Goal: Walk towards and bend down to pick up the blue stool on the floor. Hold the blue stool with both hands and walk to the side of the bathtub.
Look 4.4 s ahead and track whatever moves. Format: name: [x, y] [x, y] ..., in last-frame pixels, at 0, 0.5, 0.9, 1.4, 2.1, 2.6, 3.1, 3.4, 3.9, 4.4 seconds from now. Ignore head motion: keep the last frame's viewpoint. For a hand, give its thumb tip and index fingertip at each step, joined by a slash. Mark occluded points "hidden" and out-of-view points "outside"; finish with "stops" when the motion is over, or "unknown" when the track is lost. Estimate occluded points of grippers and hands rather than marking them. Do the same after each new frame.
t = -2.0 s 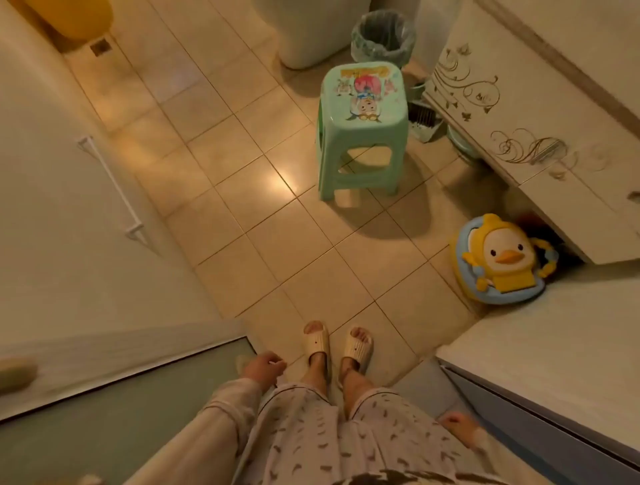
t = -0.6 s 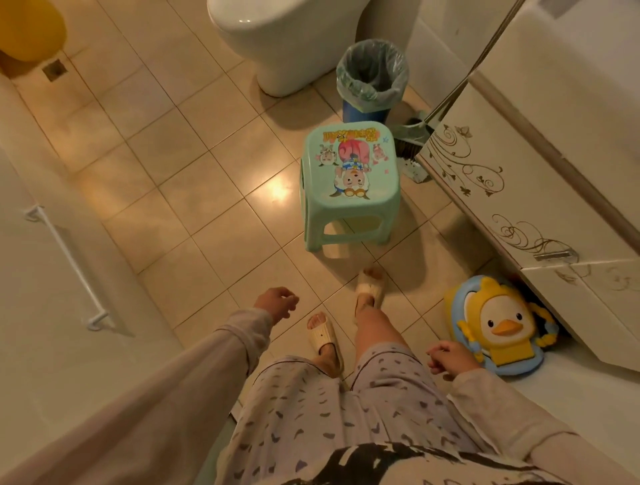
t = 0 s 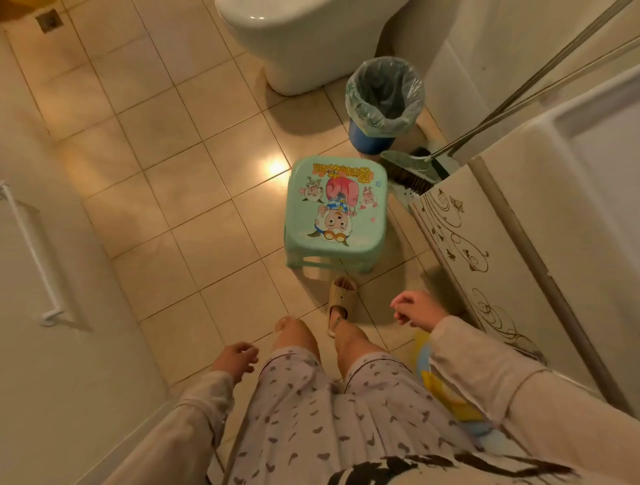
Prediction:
light blue-green plastic stool with cartoon print: [336, 207] [336, 207] [336, 207] [336, 209] [312, 242] [263, 222] [205, 183] [170, 124] [139, 44] outside
left hand: [256, 348]/[260, 352] [285, 272]/[286, 277] [279, 206]/[279, 221] [286, 192]/[291, 207] [260, 243]/[258, 251] [203, 252]/[199, 248] [137, 216]/[145, 220] [93, 145]/[104, 152] [65, 55]/[65, 62] outside/[17, 4]
right hand: [396, 305]/[390, 308] [391, 284]/[388, 287] [382, 216]/[382, 224] [384, 202]/[370, 209] [352, 221]/[353, 235] [308, 195]/[312, 208] [227, 137]/[247, 158] [188, 71]/[206, 94] outside/[185, 19] outside

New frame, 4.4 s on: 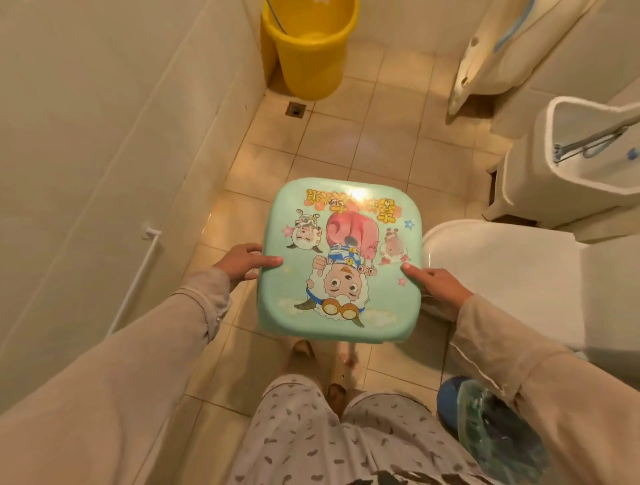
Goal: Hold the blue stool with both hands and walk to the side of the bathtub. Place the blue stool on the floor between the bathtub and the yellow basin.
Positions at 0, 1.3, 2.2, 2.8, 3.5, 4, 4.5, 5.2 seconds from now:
light blue-green plastic stool with cartoon print: [341, 259] [356, 81] outside outside outside outside outside outside
left hand: [281, 260]/[275, 252] [313, 61]/[307, 72] outside outside outside outside outside outside
right hand: [398, 265]/[397, 283] [398, 74]/[395, 96] outside/[416, 1] outside outside outside outside outside/[466, 2]

